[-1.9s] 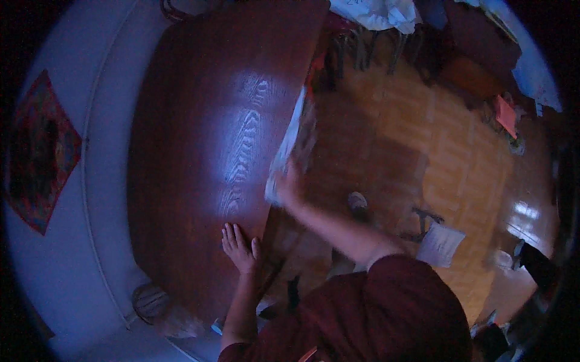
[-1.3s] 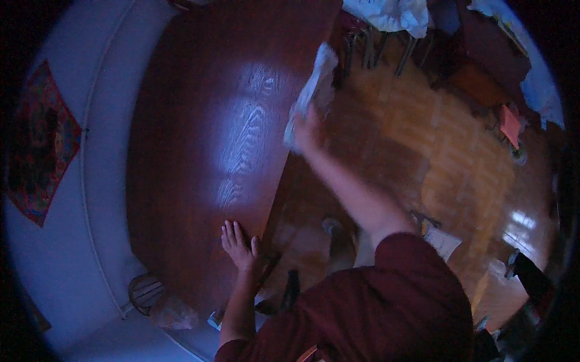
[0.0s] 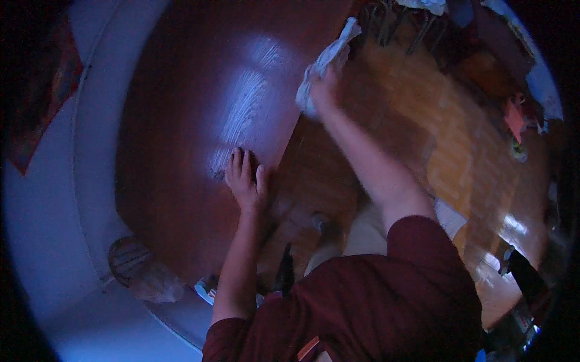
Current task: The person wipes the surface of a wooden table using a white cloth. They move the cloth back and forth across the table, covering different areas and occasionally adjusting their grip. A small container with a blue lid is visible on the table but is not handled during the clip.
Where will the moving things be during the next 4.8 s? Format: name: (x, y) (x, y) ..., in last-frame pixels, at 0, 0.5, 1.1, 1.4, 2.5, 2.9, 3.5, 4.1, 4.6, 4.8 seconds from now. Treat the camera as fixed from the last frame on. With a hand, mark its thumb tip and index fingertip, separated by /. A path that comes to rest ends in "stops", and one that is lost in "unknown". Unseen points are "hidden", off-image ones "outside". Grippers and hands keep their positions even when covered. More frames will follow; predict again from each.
white cloth: (324, 68) (293, 136) (269, 194) (280, 178) (268, 257) (253, 228) (243, 257) (246, 262) (244, 245) (239, 220)
left hand: (259, 167)/(247, 153) (240, 219)/(234, 205) (260, 211)/(269, 203) (265, 190)/(270, 184) (260, 255)/(265, 239) (249, 224)/(250, 215) (264, 246)/(260, 242) (267, 250)/(262, 246) (267, 240)/(248, 229) (254, 214)/(239, 201)
right hand: (306, 76)/(318, 66) (293, 106)/(308, 95) (258, 201)/(258, 198) (283, 182)/(279, 164) (272, 277)/(262, 275) (281, 250)/(260, 244) (303, 181)/(292, 176) (239, 181)/(230, 174) (241, 155)/(232, 141) (239, 158)/(230, 145)

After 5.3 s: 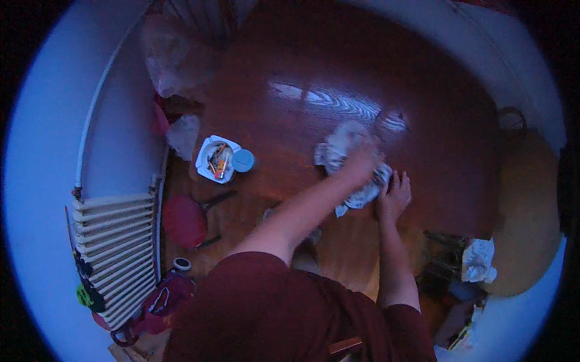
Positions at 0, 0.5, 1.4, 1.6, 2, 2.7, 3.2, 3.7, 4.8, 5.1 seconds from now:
white cloth: (351, 165) (263, 108) (290, 105) (346, 131) (345, 134) (247, 91) (336, 82) (334, 58) (250, 53) (281, 26)
left hand: (371, 171)/(382, 158) (270, 110)/(280, 92) (313, 113)/(317, 93) (361, 139)/(366, 119) (344, 108)/(336, 95) (221, 97)/(215, 99) (230, 94)/(225, 99) (227, 95)/(221, 104) (220, 100)/(214, 105) (221, 102)/(215, 108)
right hand: (387, 183)/(398, 173) (388, 185)/(398, 175) (385, 186)/(396, 176) (385, 176)/(397, 163) (350, 128)/(352, 110) (258, 98)/(249, 79) (329, 85)/(334, 70) (337, 62)/(342, 51) (254, 49)/(250, 41) (279, 22)/(288, 10)

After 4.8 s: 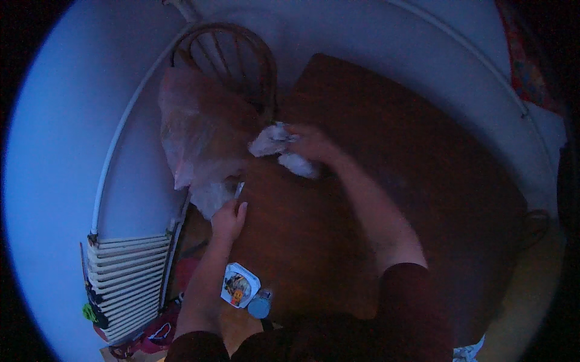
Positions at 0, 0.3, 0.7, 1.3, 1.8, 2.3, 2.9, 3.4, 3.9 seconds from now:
white cloth: (285, 149) (328, 114) (311, 114) (297, 106) (330, 89) (440, 125) (450, 145) (384, 129) (398, 148)
right hand: (290, 147)/(287, 129) (327, 109)/(341, 88) (315, 113)/(317, 103) (288, 94)/(294, 86) (326, 88)/(335, 83) (430, 118)/(436, 118) (447, 140)/(452, 137) (382, 126)/(384, 116) (399, 147)/(400, 138)

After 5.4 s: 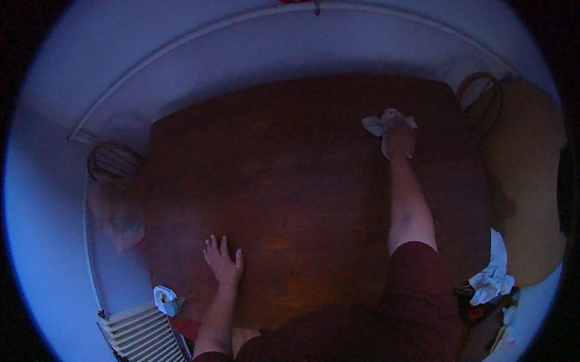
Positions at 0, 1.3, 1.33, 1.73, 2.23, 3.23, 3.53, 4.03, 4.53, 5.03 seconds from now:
white cloth: (391, 129) (306, 91) (321, 87) (231, 110) (350, 86) (356, 119) (304, 123) (418, 141) (353, 156) (292, 207)
right hand: (382, 127)/(385, 121) (306, 93)/(310, 90) (323, 88)/(326, 85) (229, 116)/(231, 110) (348, 94)/(351, 91) (398, 105)/(403, 101) (286, 128)/(290, 121) (405, 134)/(415, 125) (340, 161)/(346, 145) (291, 218)/(282, 206)

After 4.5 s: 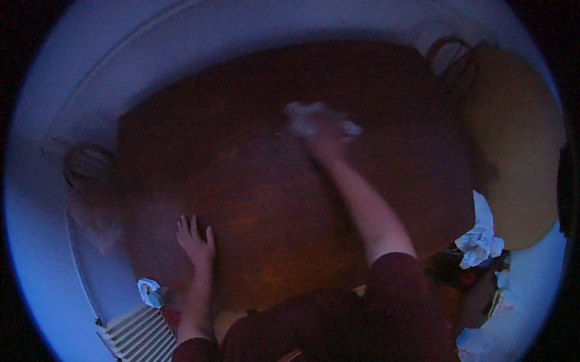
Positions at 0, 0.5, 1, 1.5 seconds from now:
white cloth: (319, 123) (262, 180) (358, 171) (400, 191)
left hand: (208, 228)/(193, 216) (208, 226)/(196, 213) (226, 296)/(215, 288) (240, 271)/(226, 260)
right hand: (306, 129)/(312, 113) (261, 190)/(252, 179) (344, 184)/(346, 165) (388, 200)/(395, 182)

